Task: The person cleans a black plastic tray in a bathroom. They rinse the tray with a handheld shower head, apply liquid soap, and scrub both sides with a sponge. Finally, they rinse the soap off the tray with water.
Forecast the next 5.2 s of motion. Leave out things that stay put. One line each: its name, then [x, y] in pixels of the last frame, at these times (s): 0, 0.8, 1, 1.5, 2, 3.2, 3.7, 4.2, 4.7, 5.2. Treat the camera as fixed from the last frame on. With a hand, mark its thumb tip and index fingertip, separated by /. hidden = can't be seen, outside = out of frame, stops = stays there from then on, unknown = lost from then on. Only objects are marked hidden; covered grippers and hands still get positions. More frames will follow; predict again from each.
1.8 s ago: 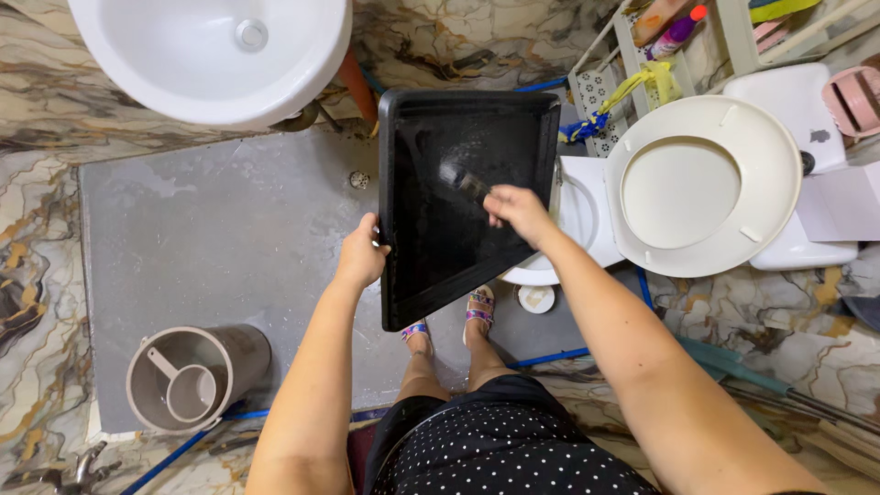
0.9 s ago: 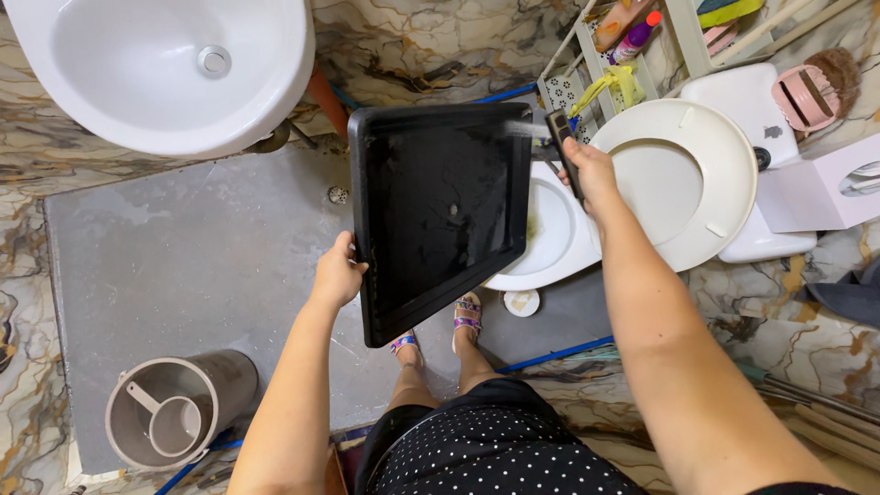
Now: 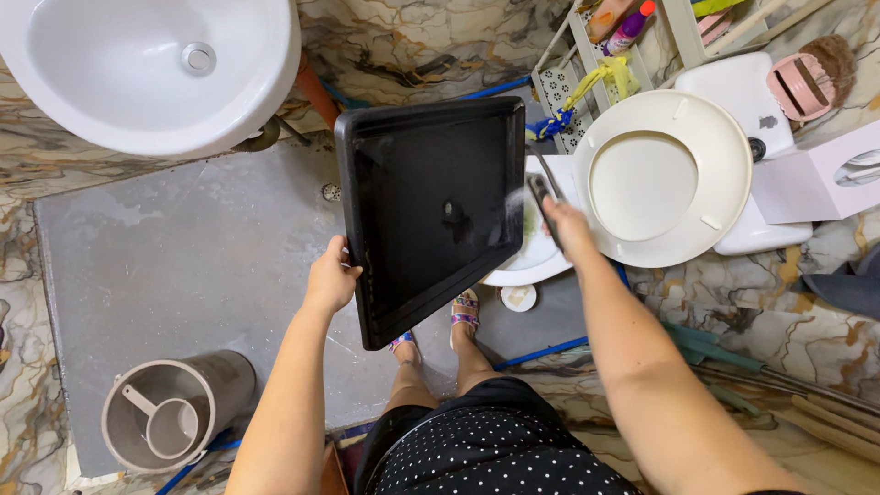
black plastic tray: [432, 213] [431, 211] [434, 213] [433, 208] [435, 208] [384, 283] [253, 423] [234, 423] [196, 381] [179, 375]
black handheld shower sprayer: [546, 209] [437, 176] [421, 167] [401, 266] [433, 221] [504, 253] [343, 341] [234, 440] [194, 445] [195, 416]
left hand: [356, 271]/[349, 244] [361, 262]/[352, 237] [362, 262]/[353, 239] [361, 263]/[355, 241] [362, 265]/[354, 240] [314, 341]/[305, 334] outside [242, 489]/[241, 492] [229, 464]/[238, 469] [230, 444]/[234, 454]
right hand: [546, 200]/[542, 215] [445, 178]/[441, 191] [429, 171]/[419, 178] [408, 275]/[406, 261] [439, 242]/[441, 228] [513, 265]/[503, 256] [353, 353]/[353, 331] [241, 446]/[249, 434] [202, 451]/[212, 437] [203, 420]/[212, 414]

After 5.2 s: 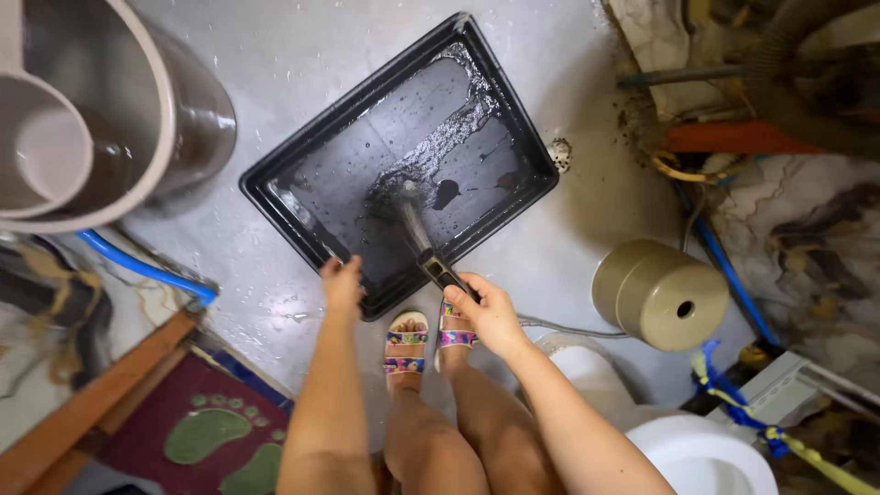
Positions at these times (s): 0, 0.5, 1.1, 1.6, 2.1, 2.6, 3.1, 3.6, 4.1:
black plastic tray: [403, 165] [466, 180] stops
black handheld shower sprayer: [447, 276] [645, 404] outside outside outside stops
left hand: [357, 260]/[340, 260] [566, 342]/[562, 332] outside outside outside outside outside outside outside
right hand: [448, 291]/[446, 285] [624, 424]/[639, 395] outside outside outside outside outside outside outside

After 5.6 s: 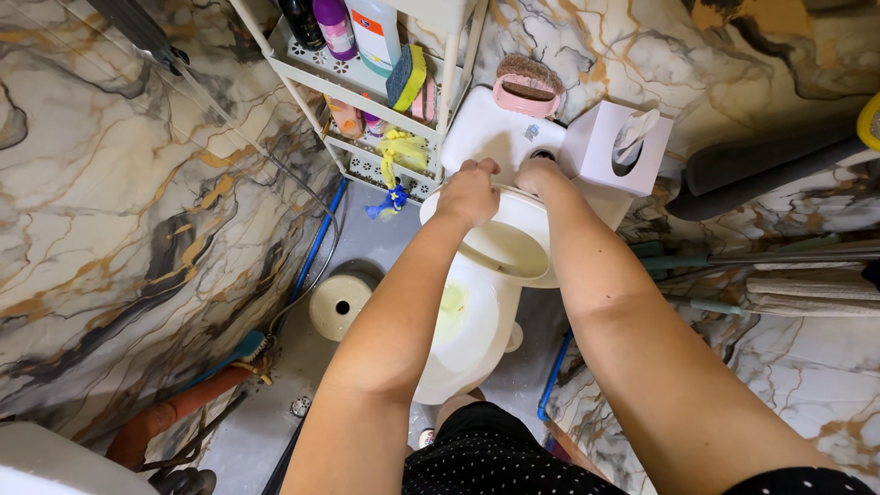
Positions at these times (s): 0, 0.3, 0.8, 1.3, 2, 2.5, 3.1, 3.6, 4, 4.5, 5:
spray bottle with green trigger: [374, 33] [374, 33] [374, 33] [374, 33] [348, 11] [288, 95] [253, 339] [286, 354] outside outside outside
left hand: [495, 191]/[495, 169] [492, 191]/[491, 169] [482, 182]/[482, 159] [373, 102]/[362, 72] [279, 197]/[265, 177] [297, 267]/[210, 227] outside outside outside outside outside
right hand: [525, 179]/[530, 177] [526, 180]/[530, 177] [529, 166]/[539, 168] outside [348, 16]/outside [303, 127]/[302, 74] [224, 292]/[220, 287] [255, 325]/[251, 334] outside outside outside

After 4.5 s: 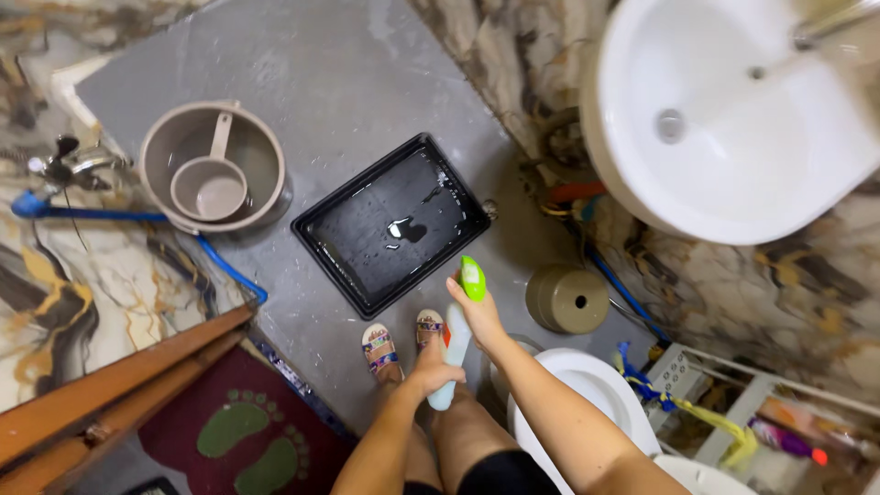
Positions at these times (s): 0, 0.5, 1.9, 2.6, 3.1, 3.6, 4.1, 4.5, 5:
spray bottle with green trigger: [455, 334] [381, 317] [352, 334] [366, 346] [405, 312] [436, 288] [394, 290] [379, 307] [402, 312]
left hand: [462, 376]/[448, 339] [397, 347]/[380, 330] [374, 364]/[351, 343] [381, 376]/[362, 357] [408, 351]/[390, 326] [434, 332]/[416, 303] [412, 325]/[385, 303] [394, 339]/[373, 314] [409, 346]/[395, 319]
right hand: [450, 283]/[452, 277] [364, 272]/[364, 261] [327, 296]/[329, 290] [352, 301]/[352, 291] [405, 271]/[409, 264] [439, 251]/[444, 248] [388, 247]/[391, 238] [366, 265]/[369, 258] [396, 268]/[403, 262]

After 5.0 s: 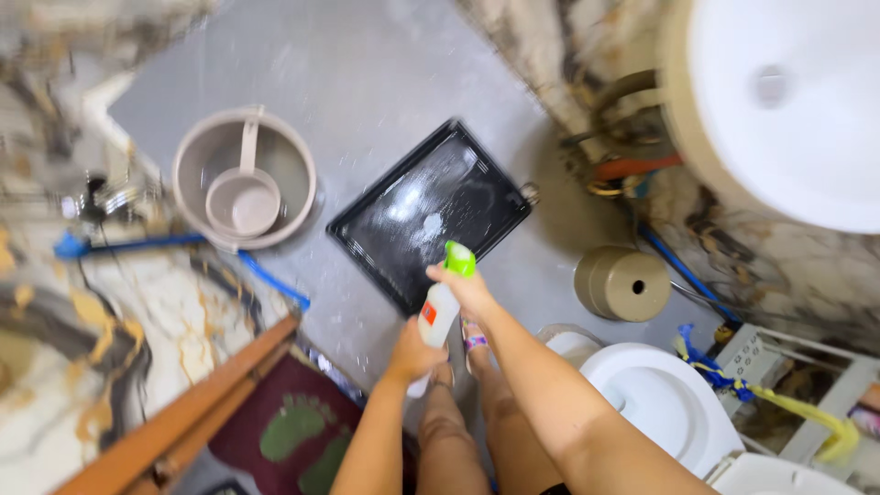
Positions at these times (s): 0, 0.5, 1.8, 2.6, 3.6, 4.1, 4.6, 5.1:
spray bottle with green trigger: [437, 316] [565, 334] outside outside hidden hidden hidden hidden
yellow and blue sponge: hidden outside outside outside [572, 296] [534, 241] [445, 206] [389, 201]
round beige plastic stool: [623, 285] [623, 285] [623, 285] [623, 285] [623, 285] [663, 256] [535, 110] [393, 33]
left hand: [444, 350]/[430, 323] [523, 340]/[543, 291] outside [720, 396]/[740, 376] [568, 321]/[549, 287] [529, 263]/[517, 230] [450, 227]/[429, 213] [404, 216]/[372, 205]
right hand: [431, 272]/[438, 266] [608, 351]/[599, 343] outside outside [609, 306]/[627, 315] [613, 292]/[669, 289] [552, 210]/[590, 167] [413, 93]/[391, 42]

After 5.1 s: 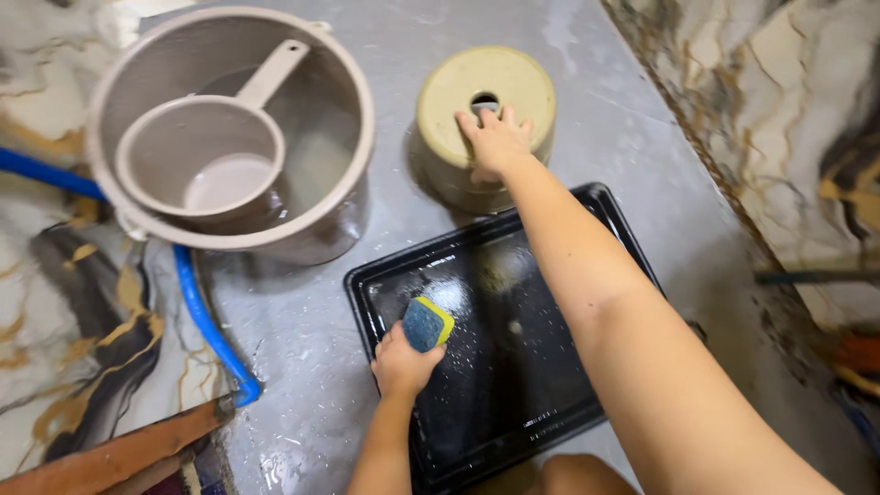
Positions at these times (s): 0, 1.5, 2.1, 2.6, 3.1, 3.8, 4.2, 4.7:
black plastic tray: [506, 337] [446, 254] [452, 249] [464, 251] [471, 261] [448, 276] [454, 265] [451, 254]
yellow and blue sponge: [426, 325] [543, 219] [489, 203] [563, 183] [487, 186] [379, 333] [365, 282] [550, 256]
round beige plastic stool: [484, 124] [272, 101] [272, 101] [272, 101] [272, 101] hidden hidden hidden
left hand: [445, 349]/[401, 323] [329, 321]/[318, 307] [344, 313]/[320, 285] [346, 313]/[325, 282] [352, 316]/[331, 284] [359, 317]/[337, 285] [358, 313]/[335, 283] [344, 313]/[318, 287]
right hand: [481, 184]/[459, 113] [519, 224]/[523, 226] [478, 224]/[483, 218] [547, 174]/[570, 163] [481, 207]/[492, 194] [405, 350]/[383, 345] [380, 300]/[365, 286] [554, 270]/[545, 260]

